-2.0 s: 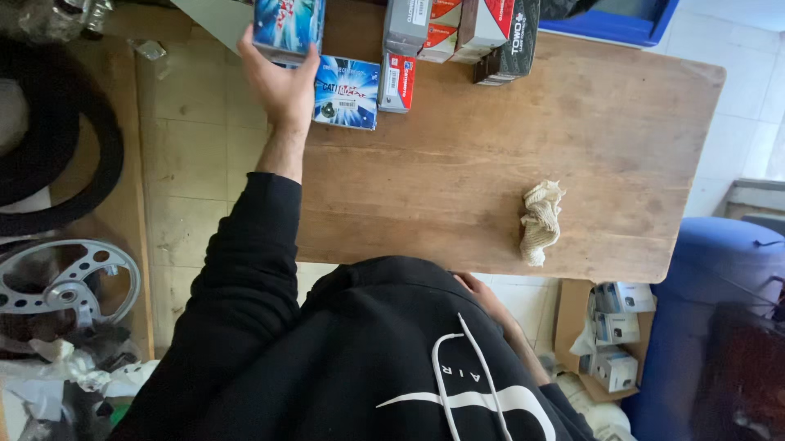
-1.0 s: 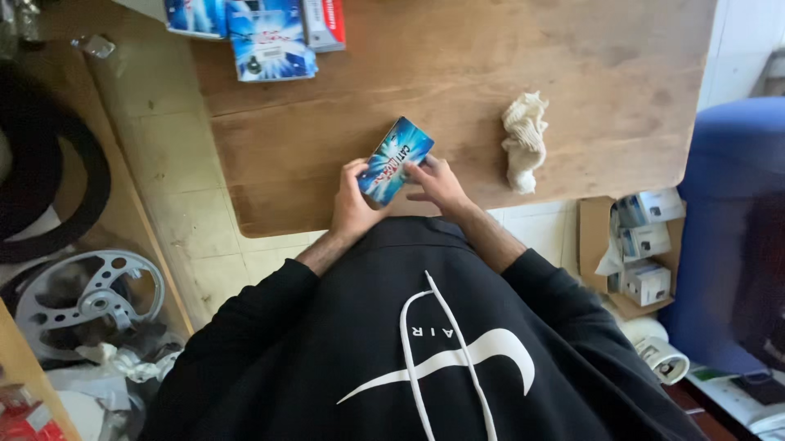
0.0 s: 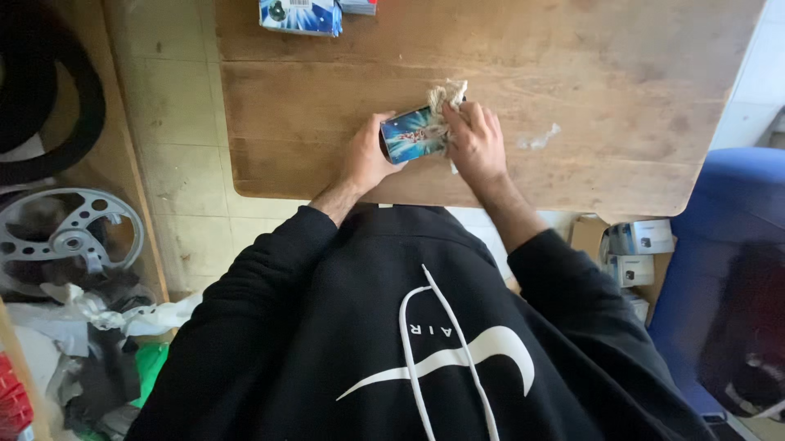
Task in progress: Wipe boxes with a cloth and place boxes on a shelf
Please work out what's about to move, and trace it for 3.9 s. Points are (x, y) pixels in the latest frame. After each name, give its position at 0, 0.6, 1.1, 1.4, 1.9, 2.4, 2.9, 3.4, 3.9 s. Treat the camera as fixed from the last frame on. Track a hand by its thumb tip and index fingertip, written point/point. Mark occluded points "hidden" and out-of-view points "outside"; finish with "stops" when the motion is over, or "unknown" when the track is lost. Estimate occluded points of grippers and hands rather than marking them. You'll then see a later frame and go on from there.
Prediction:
blue CATI Moto box: (417, 134) (436, 136) (441, 157) (419, 156) (426, 154) (425, 143) (442, 166) (441, 167) (429, 169)
off-white cloth: (446, 104) (529, 102) (414, 124) (439, 131) (460, 129) (536, 152) (423, 133) (411, 150) (476, 149)
left hand: (407, 160)/(392, 113) (395, 141)/(404, 136) (397, 167)/(399, 134) (399, 180)/(399, 130) (401, 179)/(396, 129) (391, 147)/(392, 133) (412, 198)/(400, 149) (406, 198)/(398, 156) (408, 197)/(408, 151)
right hand: (442, 136)/(433, 126) (531, 107)/(541, 84) (405, 163)/(392, 138) (422, 166)/(431, 131) (456, 148)/(456, 112) (519, 147)/(534, 141) (415, 194)/(420, 144) (413, 182)/(403, 156) (475, 170)/(470, 167)

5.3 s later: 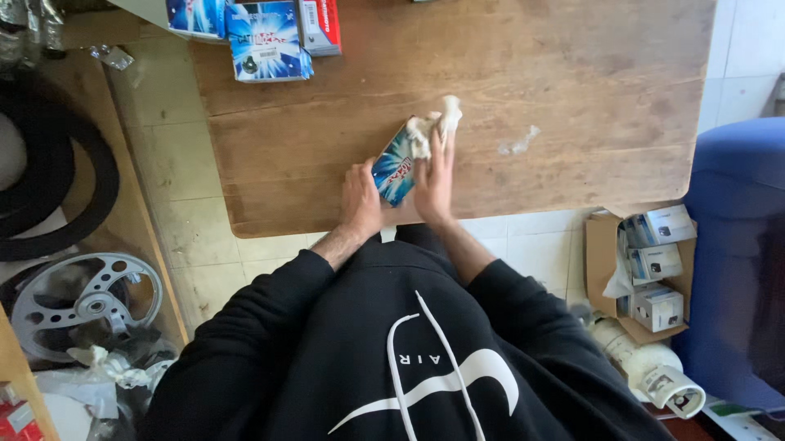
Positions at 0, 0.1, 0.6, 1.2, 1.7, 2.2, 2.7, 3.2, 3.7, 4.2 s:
blue CATI Moto box: (397, 164) (397, 161) (387, 136) (377, 144) (378, 147) (377, 141) (370, 141) (371, 137) (380, 141) (382, 137)
off-white cloth: (435, 125) (435, 131) (401, 148) (404, 115) (385, 101) (396, 108) (387, 98) (417, 139) (421, 126) (421, 132)
left hand: (406, 204)/(371, 156) (406, 208)/(373, 159) (394, 189)/(353, 141) (374, 134)/(351, 108) (383, 139)/(363, 103) (380, 133)/(352, 94) (365, 137)/(336, 114) (362, 134)/(340, 87) (370, 171)/(356, 118) (371, 166)/(356, 116)
right hand: (421, 158)/(433, 125) (420, 164)/(438, 133) (411, 176)/(408, 155) (389, 140)/(398, 117) (413, 107)/(398, 101) (399, 126)/(393, 141) (385, 129)/(385, 110) (409, 166)/(421, 145) (415, 144)/(407, 151) (426, 135)/(412, 144)

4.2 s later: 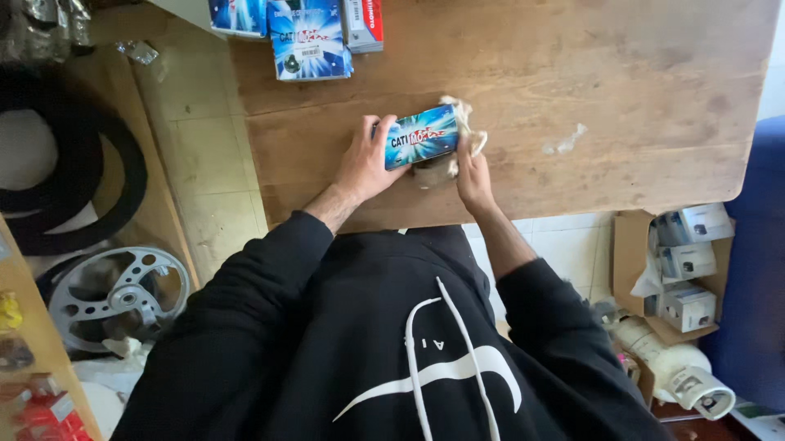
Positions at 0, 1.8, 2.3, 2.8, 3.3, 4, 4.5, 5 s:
blue CATI Moto box: (421, 137) (387, 187) stops
blue CATI Moto box: (238, 17) (257, 6) outside (521, 156) (531, 171) (495, 154) (514, 150) (518, 151)
off-white cloth: (461, 132) (476, 235) (496, 230) (588, 165) (575, 156) (547, 148) (518, 214) (535, 101)
left hand: (408, 167)/(396, 116) outside (253, 33)/outside (499, 176)/(536, 131) (514, 189)/(560, 144) (512, 136)/(474, 121) (533, 136)/(512, 111) (525, 141)/(519, 113)
right hand: (467, 135)/(450, 144) (483, 245)/(475, 242) (499, 232)/(491, 222) (571, 172)/(584, 163) (559, 161)/(543, 178) (527, 172)/(509, 175) (528, 196)/(513, 200) (526, 112)/(519, 121)

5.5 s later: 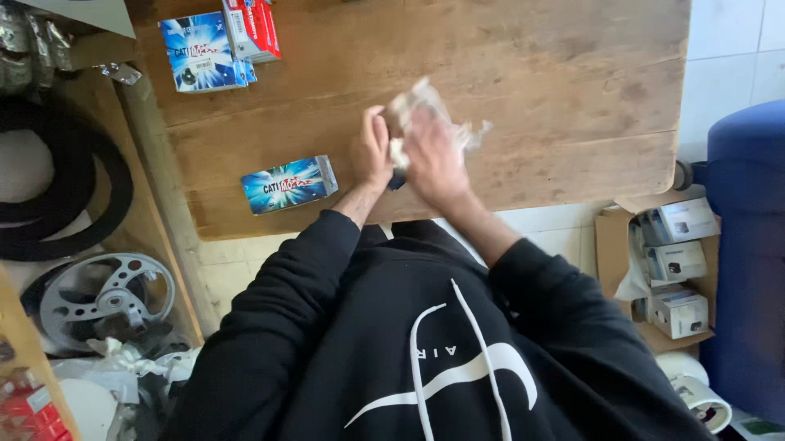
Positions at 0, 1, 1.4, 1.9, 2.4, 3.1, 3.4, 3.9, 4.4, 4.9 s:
blue CATI Moto box: (288, 185) (288, 185) (288, 185) (288, 185) (288, 185) (288, 185) (288, 185) (288, 185) (309, 188) (302, 186)
blue CATI Moto box: (397, 165) (406, 159) (423, 169) (428, 154) (418, 139) (381, 199) (293, 153) (248, 151) (250, 151) (262, 149)
off-white cloth: (421, 114) (429, 115) (437, 139) (421, 138) (522, 110) (521, 124) stops
left hand: (384, 121)/(386, 106) (426, 183)/(386, 157) (434, 199)/(380, 157) (419, 194)/(393, 156) (419, 179)/(384, 132) (367, 224)/(344, 169) (288, 193)/(260, 128) (242, 178)/(232, 134) (238, 161)/(240, 141) (260, 187)/(253, 176)
right hand: (419, 155)/(409, 129) (429, 151)/(417, 132) (410, 172)/(411, 159) (403, 180)/(402, 152) (486, 152)/(508, 106) (408, 213)/(402, 154) (332, 178)/(327, 118) (291, 160)/(275, 123) (318, 190)/(344, 173) (296, 235)/(309, 156)

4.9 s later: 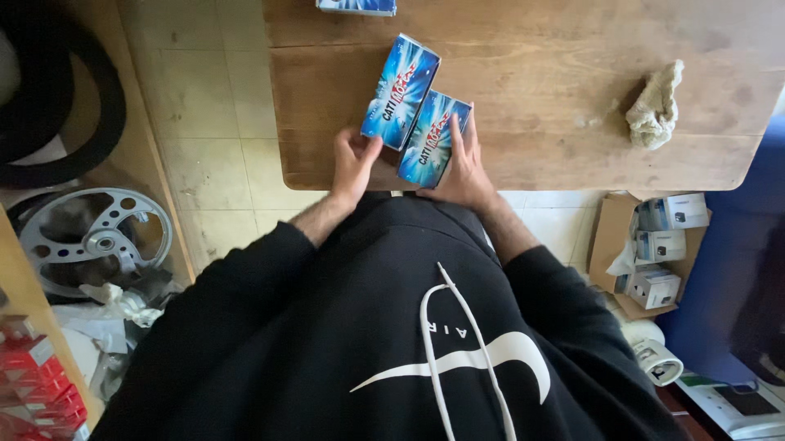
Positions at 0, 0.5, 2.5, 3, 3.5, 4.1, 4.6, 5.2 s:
blue CATI Moto box: (434, 140) (452, 156) hidden outside hidden hidden hidden hidden
blue CATI Moto box: (400, 92) (397, 88) (397, 88) (397, 88) (397, 88) (407, 82) (395, 119) (87, 339)
left hand: (384, 134)/(361, 119) (439, 171)/(417, 161) outside outside outside (283, 223)/(273, 194) (294, 193)/(270, 159) (38, 375)/outside
right hand: (415, 192)/(461, 109) (441, 217)/(463, 152) (73, 360)/(67, 344) (69, 346)/(76, 331) (239, 229)/(243, 213) (364, 120)/(427, 97) (419, 155)/(430, 120) (151, 341)/(90, 289)

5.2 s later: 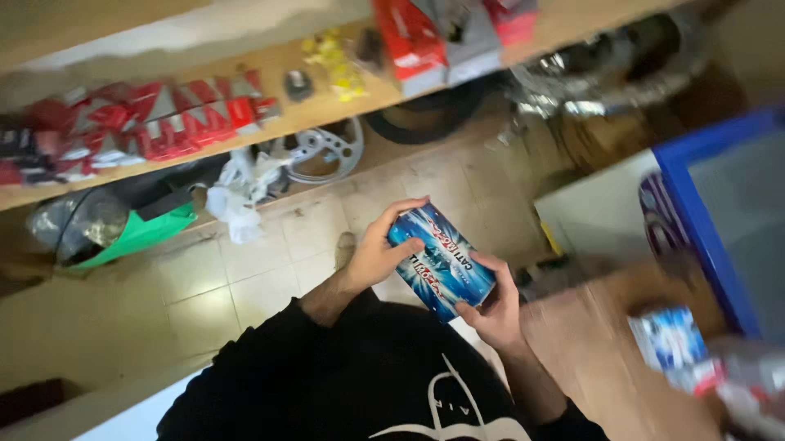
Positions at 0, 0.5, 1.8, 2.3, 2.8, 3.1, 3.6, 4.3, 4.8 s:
blue CATI Moto box: (442, 261) (152, 56) outside hidden hidden hidden hidden hidden hidden
flat square blue CATI Moto box: (669, 339) (669, 339) (669, 339) (669, 339) (669, 339) (669, 339) (669, 339) (658, 337) (621, 372)
left hand: (429, 245)/(425, 205) (120, 24)/(115, 1) outside (350, 156)/(338, 157) outside outside outside (643, 340)/(672, 321) (597, 372)/(638, 355)
right hand: (451, 306)/(471, 252) (188, 142)/(201, 68) (153, 35)/(141, 8) (384, 270)/(397, 274) outside outside outside outside outside

